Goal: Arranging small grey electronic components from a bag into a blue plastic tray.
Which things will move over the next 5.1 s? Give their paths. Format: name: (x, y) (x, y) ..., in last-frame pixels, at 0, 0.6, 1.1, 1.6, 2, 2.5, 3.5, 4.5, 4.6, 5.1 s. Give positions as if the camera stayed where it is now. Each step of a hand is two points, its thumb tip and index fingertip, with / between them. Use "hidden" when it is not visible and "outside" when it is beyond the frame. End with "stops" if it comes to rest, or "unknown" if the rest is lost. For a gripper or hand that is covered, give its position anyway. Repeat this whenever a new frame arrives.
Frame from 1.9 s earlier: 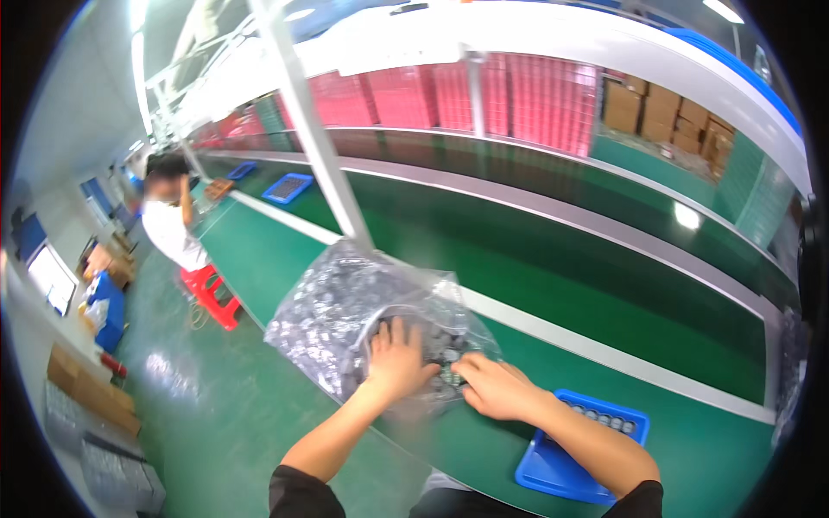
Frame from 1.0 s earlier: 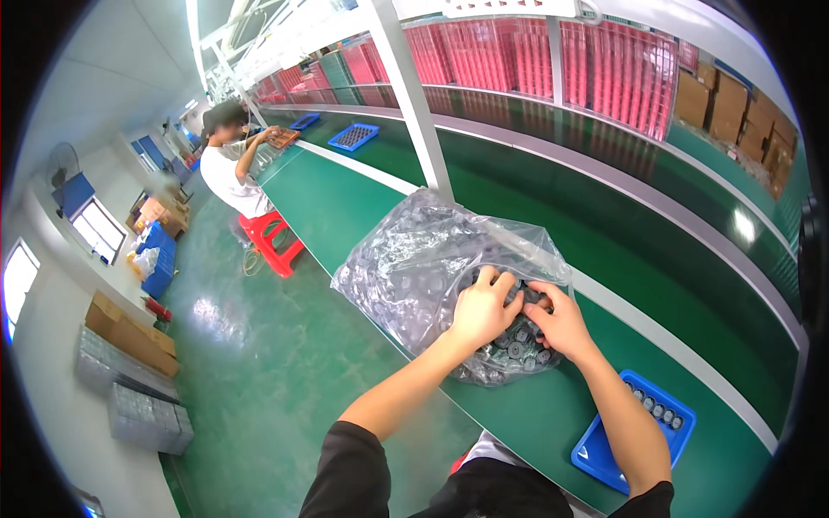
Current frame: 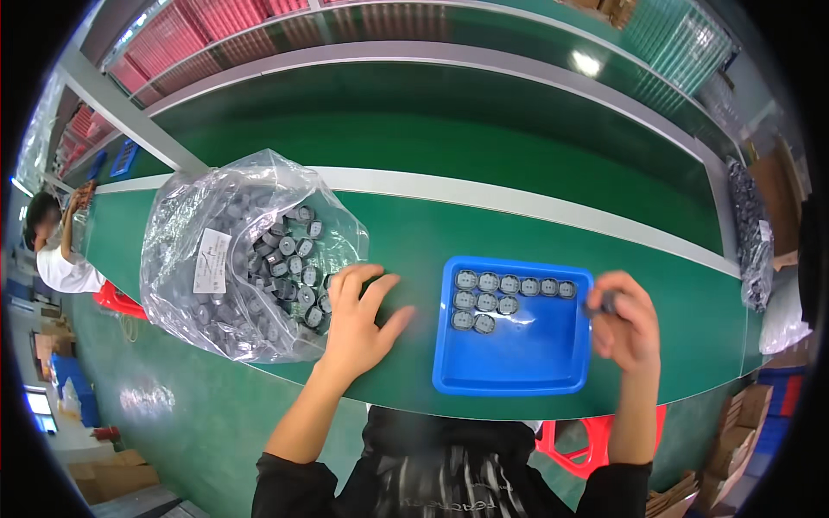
small grey component: hidden (402, 323) (402, 323) (410, 324) (415, 325) (406, 327) (406, 339) (443, 347) (482, 347) (525, 306)
small grey component: (609, 302) (597, 337) (580, 344) (589, 340) (562, 343) (554, 353) (536, 351) (548, 325) (554, 320) (542, 311)
left hand: (404, 309)/(394, 284) (217, 515)/(158, 439) outside/(158, 472) (403, 352)/(401, 322) (407, 351)/(409, 334) (406, 356)/(404, 344) (406, 354)/(402, 335) (433, 362)/(443, 349) (474, 359)/(485, 349) (513, 319)/(527, 307)
right hand: (615, 300)/(596, 285) (625, 334)/(606, 323) (614, 341)/(592, 330) (603, 334)/(586, 324) (555, 350)/(547, 347) (553, 362)/(555, 343) (545, 364)/(540, 350) (552, 341)/(559, 340) (558, 335)/(563, 332) (556, 329)/(555, 321)

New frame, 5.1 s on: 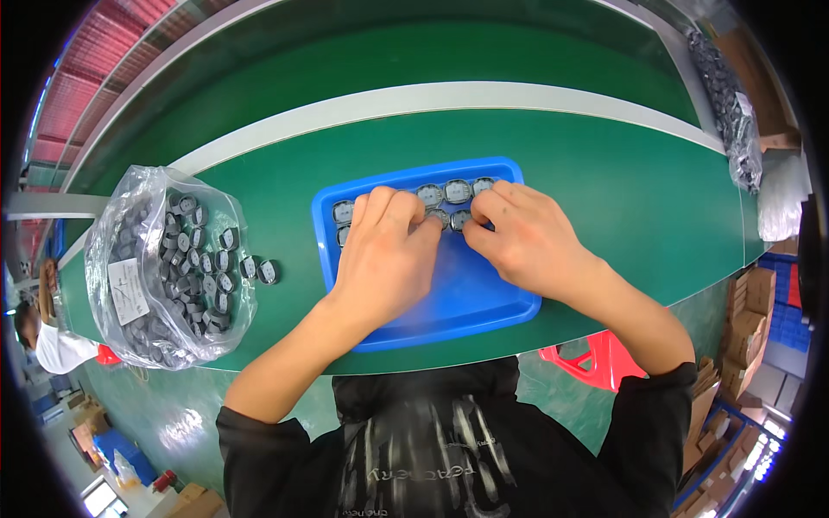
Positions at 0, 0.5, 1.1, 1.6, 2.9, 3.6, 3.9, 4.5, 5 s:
small grey component: (269, 272) (275, 268) (281, 263) (303, 286) (414, 260) (412, 250) stops
small grey component: hidden (593, 211) (562, 218) (559, 224) (486, 210) hidden hidden (490, 210) (490, 210)
small grey component: (250, 267) (249, 265) (247, 264) (257, 255) (257, 255) (257, 255) (257, 255) (257, 255) (311, 280)
left hand: (426, 240)/(437, 222) (268, 259)/(264, 238) (282, 279)/(273, 267) (304, 304)/(300, 291) (407, 280)/(418, 266) (362, 274)/(360, 261) (294, 293)/(290, 289) (289, 291)/(283, 279) (308, 289)/(303, 268)
right hand: (486, 241)/(480, 231) (583, 171)/(568, 159) (566, 236)/(562, 216) (567, 243)/(567, 228) (519, 226)/(513, 207) (481, 228)/(477, 221) (474, 234)/(476, 229) (517, 224)/(514, 201) (566, 240)/(575, 228)

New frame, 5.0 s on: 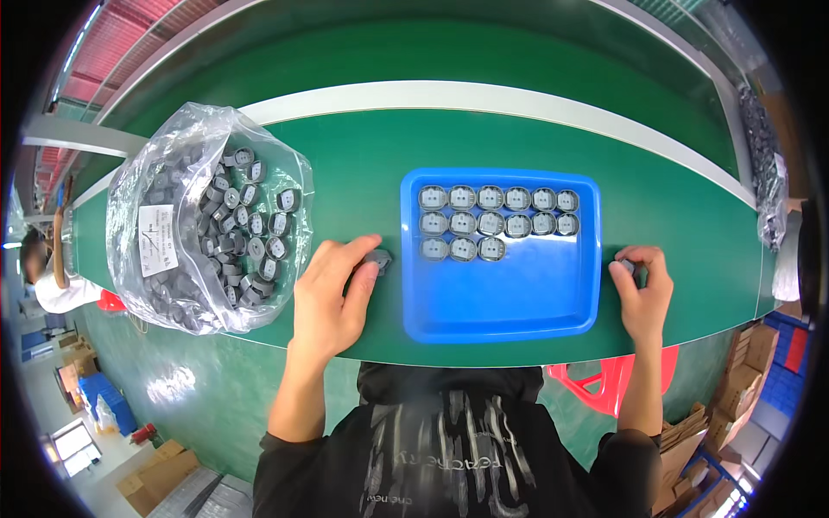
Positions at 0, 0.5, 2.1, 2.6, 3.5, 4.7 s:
small grey component: (378, 260) (360, 252) (357, 243) (518, 249) hidden (518, 246)
small grey component: (627, 268) (621, 273) (620, 260) (539, 252) hidden (543, 246)
left hand: (372, 269)/(372, 247) (356, 269)/(358, 254) (350, 261)/(354, 246) (502, 267)/(520, 254) (283, 220)/(277, 210) (305, 248)/(309, 234)
right hand: (617, 264)/(628, 255) (617, 288)/(625, 274) (623, 276)/(627, 264) (552, 275)/(550, 266) (306, 206)/(294, 196) (613, 271)/(619, 263)

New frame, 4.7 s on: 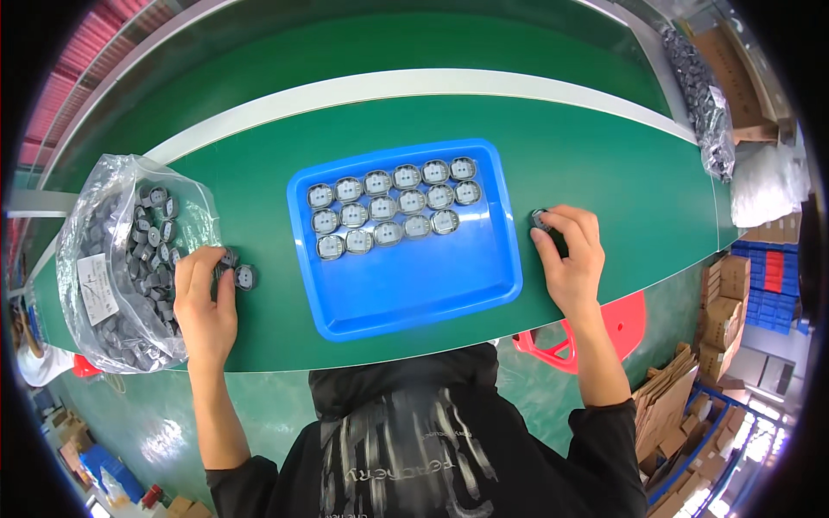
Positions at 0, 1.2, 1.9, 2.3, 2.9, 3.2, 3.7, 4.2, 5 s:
small grey component: (540, 219) (458, 218) stops
small grey component: (228, 259) (230, 257) (266, 263) (337, 280) (329, 274) stops
small grey component: (245, 276) (245, 276) (346, 278) (390, 284) (365, 266) stops
left hand: (222, 274)/(222, 260) (234, 272)/(229, 254) (277, 279)/(272, 272) (340, 296)/(345, 282) (333, 297)/(337, 278) (196, 311)/(187, 298) (205, 313)/(197, 303) (273, 317)/(267, 304) (195, 284)/(187, 276)
right hand: (538, 232)/(543, 221) (475, 234)/(467, 212) (365, 298)/(359, 273) (408, 304)/(403, 285) (391, 279)/(377, 266) (343, 280)/(317, 256) (209, 270)/(197, 264) (198, 280)/(191, 272) (275, 239)/(268, 229)

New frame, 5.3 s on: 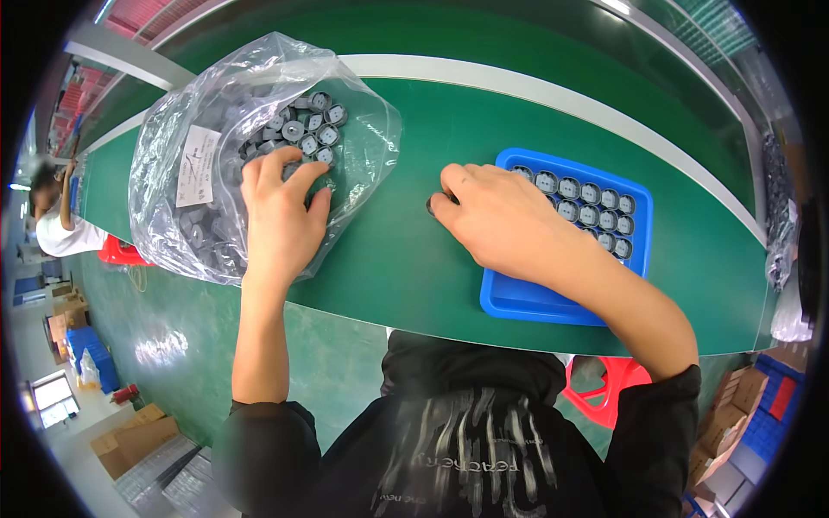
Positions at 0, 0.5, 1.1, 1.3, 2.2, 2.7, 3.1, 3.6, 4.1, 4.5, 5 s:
small grey component: hidden (379, 182) (421, 226) (436, 240) (575, 254) hidden hidden hidden hidden (577, 259) hidden
small grey component: (434, 205) (436, 218) (449, 211) (569, 224) (574, 259) hidden hidden hidden hidden (599, 263) hidden
small grey component: hidden hidden hidden hidden hidden hidden hidden (357, 201) (347, 195) (465, 240) (597, 273)
small grey component: hidden hidden hidden hidden hidden hidden (350, 139) (372, 158) (457, 162) (554, 175) (605, 277)
left hand: (318, 192)/(322, 170) (370, 198)/(368, 187) (401, 240)/(409, 229) (418, 257)/(427, 248) (538, 271)/(558, 259) (324, 152)/(319, 133) (355, 195)/(351, 191) (353, 213)/(354, 200) (347, 205)/(346, 204) (447, 256)/(452, 251) (577, 286)/(591, 279)
right hand: (458, 220)/(458, 210) (455, 230)/(450, 221) (470, 229)/(465, 216) (579, 255)/(585, 239) (587, 282)/(585, 272) (457, 197)/(450, 175) (354, 151)/(360, 133) (381, 167)/(381, 158) (371, 177)/(369, 168) (563, 206)/(569, 189) (614, 297)/(617, 289)

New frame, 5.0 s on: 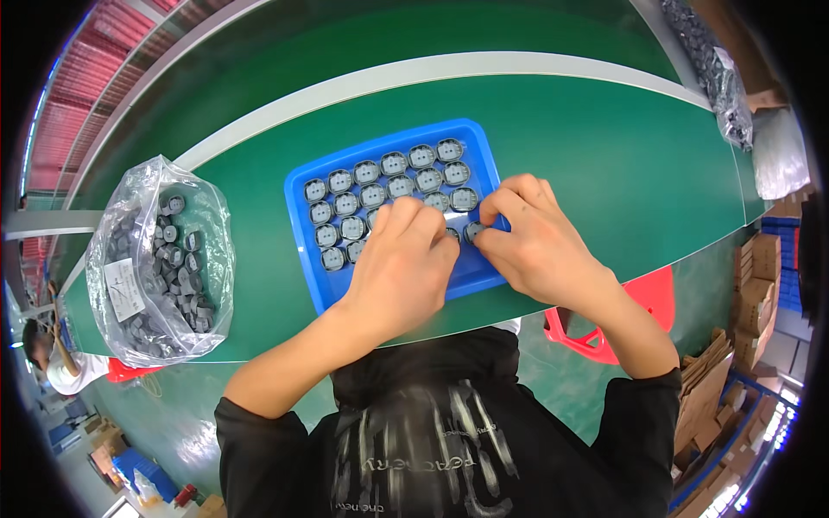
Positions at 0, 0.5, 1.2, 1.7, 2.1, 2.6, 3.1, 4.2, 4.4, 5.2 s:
small grey component: (451, 237) (436, 228) stops
small grey component: (475, 233) (464, 219) hidden hidden (478, 217) stops
small grey component: hidden hidden hidden (259, 281) (268, 284) (323, 292) (355, 278) (346, 279) stops
small grey component: hidden hidden hidden hidden (270, 241) (296, 250) (373, 272) stops
small grey component: hidden hidden hidden hidden hidden hidden hidden (233, 183) (472, 142) (548, 243)
small grey component: hidden hidden hidden hidden hidden hidden hidden (224, 263) (214, 276) (304, 310)
left hand: (440, 258)/(449, 246) (419, 259)/(417, 236) (207, 256)/(198, 254) (260, 293)/(256, 284) (268, 299)/(260, 286) (311, 307)/(308, 302) (347, 297)/(346, 286) (228, 268)/(220, 261) (221, 287)/(215, 279) (309, 329)/(305, 319)
right hand: (494, 251)/(490, 241) (490, 232)/(481, 212) (217, 228)/(207, 223) (275, 252)/(271, 249) (286, 251)/(281, 247) (315, 263)/(313, 256) (397, 284)/(396, 281) (242, 194)/(234, 177) (487, 164)/(469, 138) (551, 259)/(546, 246)

